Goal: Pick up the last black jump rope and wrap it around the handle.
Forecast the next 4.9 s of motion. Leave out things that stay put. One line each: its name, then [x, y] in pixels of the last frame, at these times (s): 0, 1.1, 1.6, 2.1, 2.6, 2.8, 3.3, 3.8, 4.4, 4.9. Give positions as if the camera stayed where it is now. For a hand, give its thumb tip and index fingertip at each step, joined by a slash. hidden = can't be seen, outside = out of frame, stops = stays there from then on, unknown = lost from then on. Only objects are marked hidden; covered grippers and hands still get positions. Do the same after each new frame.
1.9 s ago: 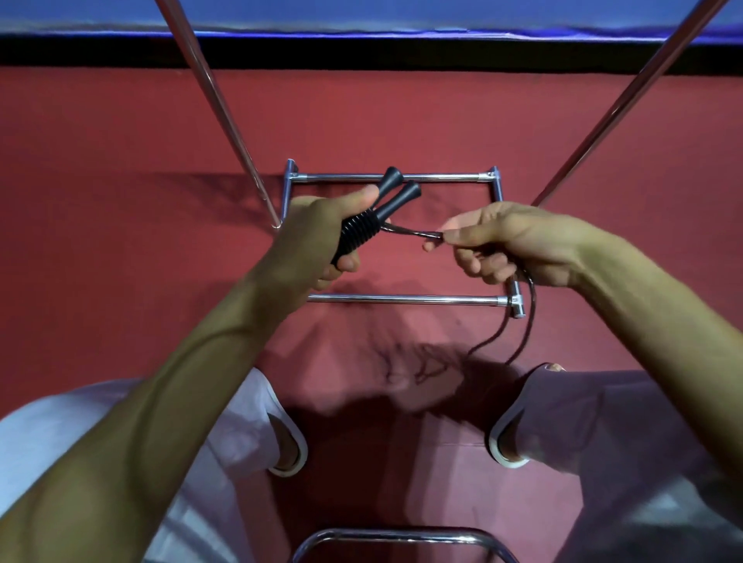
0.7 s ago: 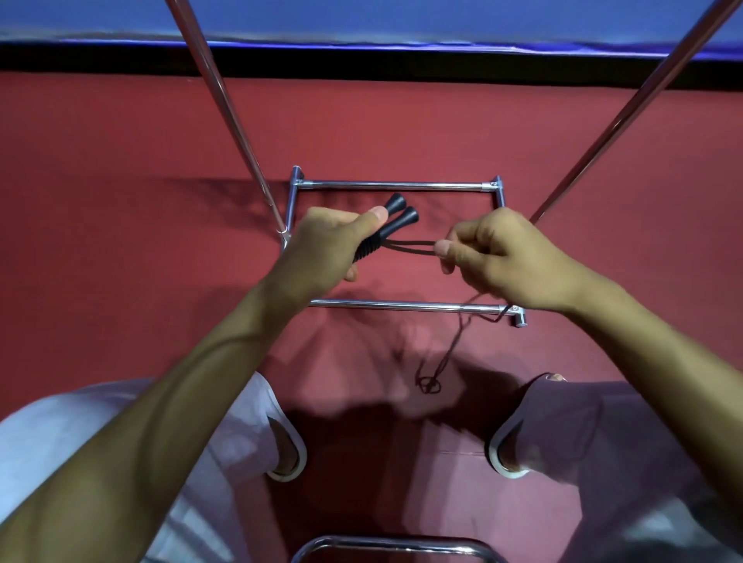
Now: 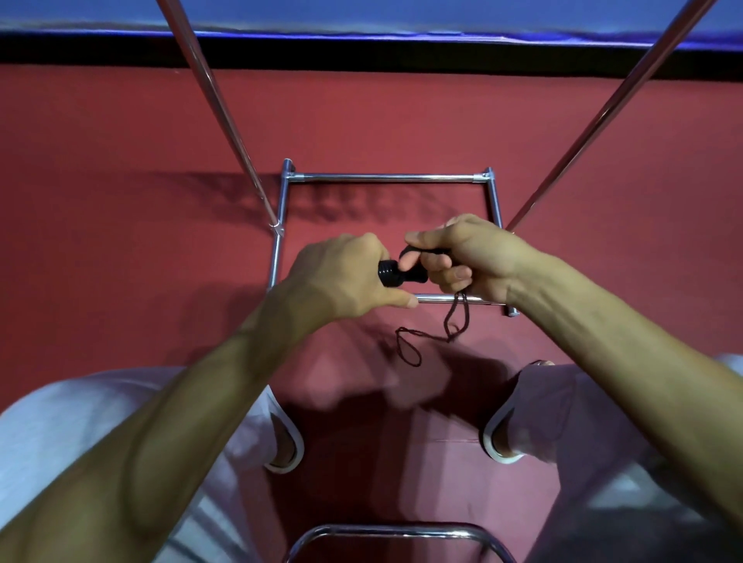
black jump rope: [389, 273] [403, 242] [382, 236] [383, 224] [371, 225] [367, 220] [369, 238] [376, 237] [389, 257] [389, 296]
left hand: [425, 297]/[374, 282] [436, 255]/[400, 291] [420, 242]/[386, 231] [421, 219]/[409, 228] [394, 182]/[375, 220] [386, 172]/[374, 211] [394, 204]/[389, 232] [405, 242]/[381, 255] [421, 265]/[371, 269] [429, 292]/[386, 316]
right hand: [408, 237]/[405, 268] [427, 244]/[441, 259] [403, 254]/[431, 260] [414, 241]/[430, 256] [439, 207]/[447, 192] [438, 209]/[445, 218] [427, 242]/[444, 249] [437, 220]/[437, 247] [422, 233]/[423, 259] [432, 255]/[426, 258]

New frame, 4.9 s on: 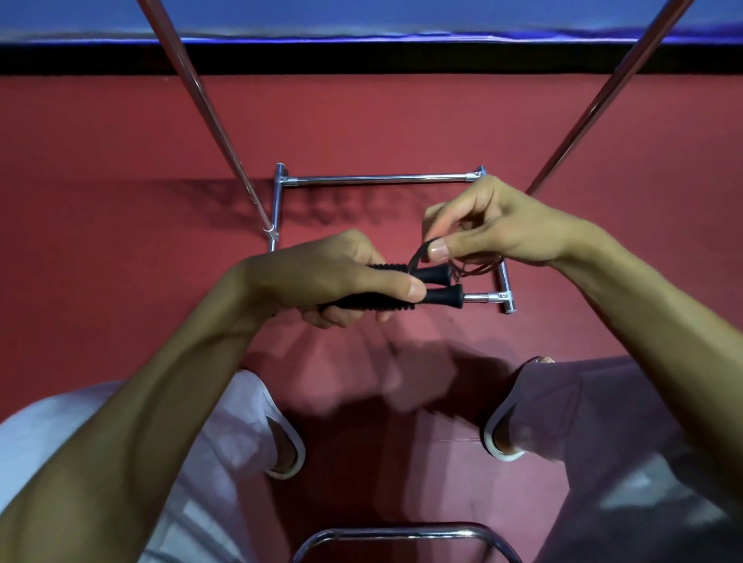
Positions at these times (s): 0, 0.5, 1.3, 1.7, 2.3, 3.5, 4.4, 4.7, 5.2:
black jump rope: [383, 297] [378, 224] [388, 222] [369, 208] [351, 211] [369, 235] [384, 272] [378, 289] [385, 230]
left hand: [422, 292]/[380, 317] [415, 225]/[365, 257] [421, 218]/[417, 177] [392, 192]/[392, 206] [361, 166]/[368, 156] [395, 233]/[389, 232] [428, 289]/[352, 298] [433, 280]/[371, 307] [423, 241]/[376, 276]
right hand: [425, 254]/[419, 258] [406, 207]/[430, 234] [418, 246]/[425, 251] [409, 213]/[424, 241] [430, 209]/[431, 231] [429, 215]/[447, 246] [431, 271]/[435, 263] [446, 251]/[437, 237] [415, 210]/[450, 255]

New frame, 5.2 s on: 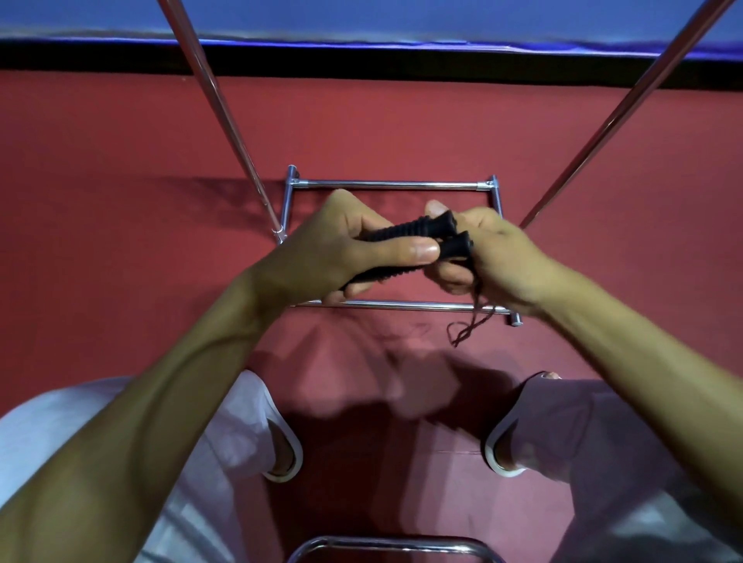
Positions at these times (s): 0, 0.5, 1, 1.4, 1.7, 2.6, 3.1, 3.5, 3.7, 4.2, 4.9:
black jump rope: [392, 238] [408, 251] [377, 238] [347, 215] [357, 227] [361, 219] [370, 303] [396, 266] [392, 257] [384, 235] [354, 219]
left hand: [430, 251]/[380, 284] [445, 253]/[443, 188] [403, 211]/[413, 213] [368, 165]/[367, 207] [387, 178]/[372, 218] [396, 210]/[387, 198] [408, 292]/[379, 317] [429, 297]/[421, 301] [415, 292]/[429, 275] [410, 251]/[419, 175] [383, 182]/[390, 164]
right hand: [423, 219]/[457, 266] [429, 278]/[446, 279] [425, 220]/[436, 250] [446, 202]/[444, 200] [453, 216]/[438, 207] [421, 257]/[456, 272] [419, 275]/[427, 273] [434, 246]/[457, 257] [427, 239]/[453, 249] [408, 260]/[434, 259] [420, 224]/[427, 237]

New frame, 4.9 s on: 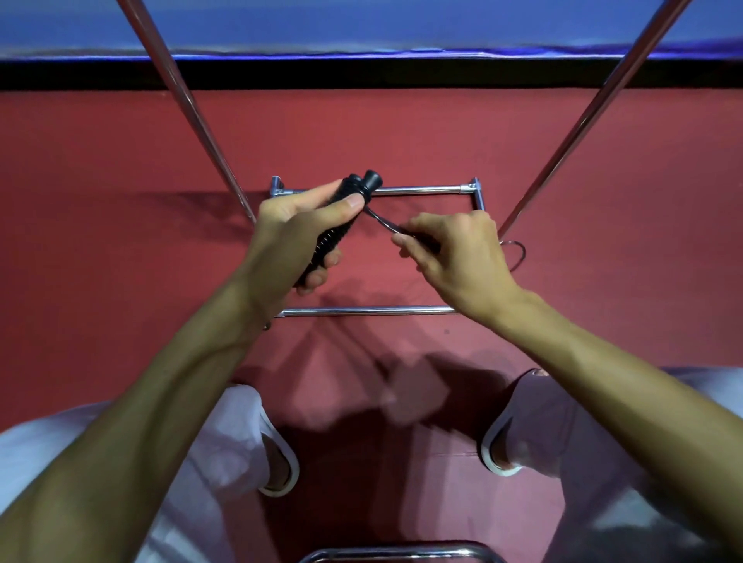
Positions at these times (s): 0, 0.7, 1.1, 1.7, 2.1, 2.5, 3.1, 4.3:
black jump rope: [333, 230] [344, 214] [368, 262] [377, 307] [380, 315] [378, 270] [378, 261] [334, 242]
left hand: [359, 192]/[366, 174] [369, 216]/[367, 192] [391, 277]/[389, 237] [415, 326]/[348, 324] [424, 297]/[365, 326] [409, 294]/[374, 310] [405, 271]/[408, 228] [352, 200]/[345, 232]
right hand: [400, 232]/[408, 243] [394, 244]/[409, 268] [394, 283]/[420, 299] [413, 303]/[419, 296] [411, 262]/[429, 275] [392, 227]/[432, 271] [402, 288]/[432, 283] [399, 250]/[411, 239]

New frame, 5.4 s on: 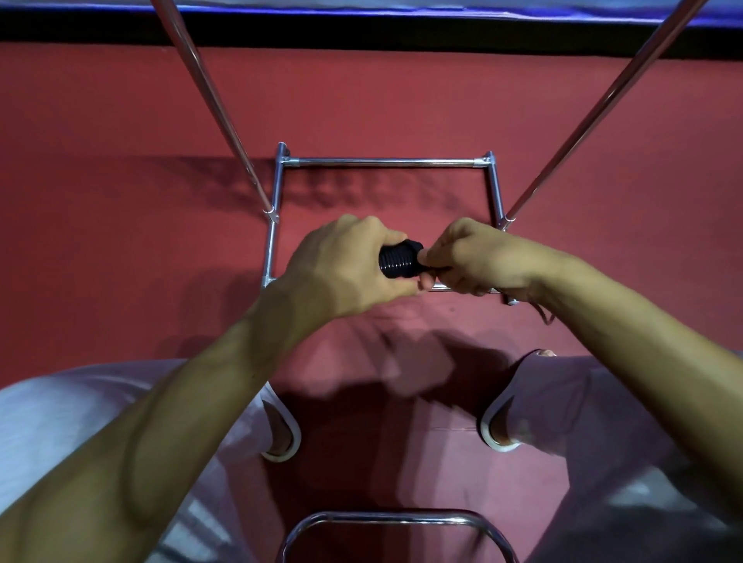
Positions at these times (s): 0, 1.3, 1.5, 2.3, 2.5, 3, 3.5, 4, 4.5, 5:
black jump rope: [396, 260] [394, 246] [391, 231] [357, 207] [346, 193] [366, 195] [348, 190] [376, 206] [396, 253] [385, 298]
left hand: [432, 281]/[414, 250] [403, 249]/[390, 273] [412, 250]/[387, 266] [375, 161]/[383, 198] [352, 150]/[367, 189] [372, 163]/[361, 224] [357, 150]/[358, 190] [383, 174]/[366, 229] [399, 271]/[381, 258] [402, 313]/[357, 295]
right hand: [422, 255]/[435, 286] [403, 204]/[432, 248] [390, 198]/[430, 253] [407, 211]/[421, 221] [416, 207]/[418, 202] [401, 234]/[404, 243] [407, 228]/[399, 200] [411, 210]/[418, 246] [417, 261]/[417, 285] [434, 297]/[423, 284]

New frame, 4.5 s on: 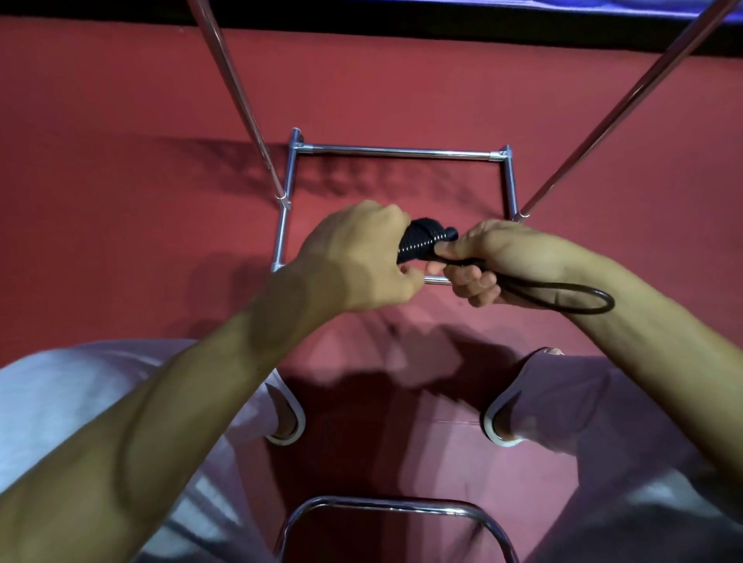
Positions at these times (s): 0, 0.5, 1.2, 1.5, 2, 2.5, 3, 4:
black jump rope: [416, 241] [401, 287] [413, 247] [426, 232] [417, 214] [399, 174] [406, 180] [412, 192]
left hand: [418, 260]/[400, 246] [418, 303]/[374, 283] [433, 236]/[379, 284] [451, 252]/[401, 270] [441, 230]/[441, 219] [416, 133]/[397, 187] [426, 174]/[404, 212] [406, 145]/[418, 205]
right hand: [436, 251]/[436, 275] [450, 289]/[441, 275] [435, 235]/[447, 259] [419, 235]/[436, 265] [408, 253]/[436, 257] [434, 193]/[446, 201] [423, 210]/[405, 229] [441, 187]/[411, 205]

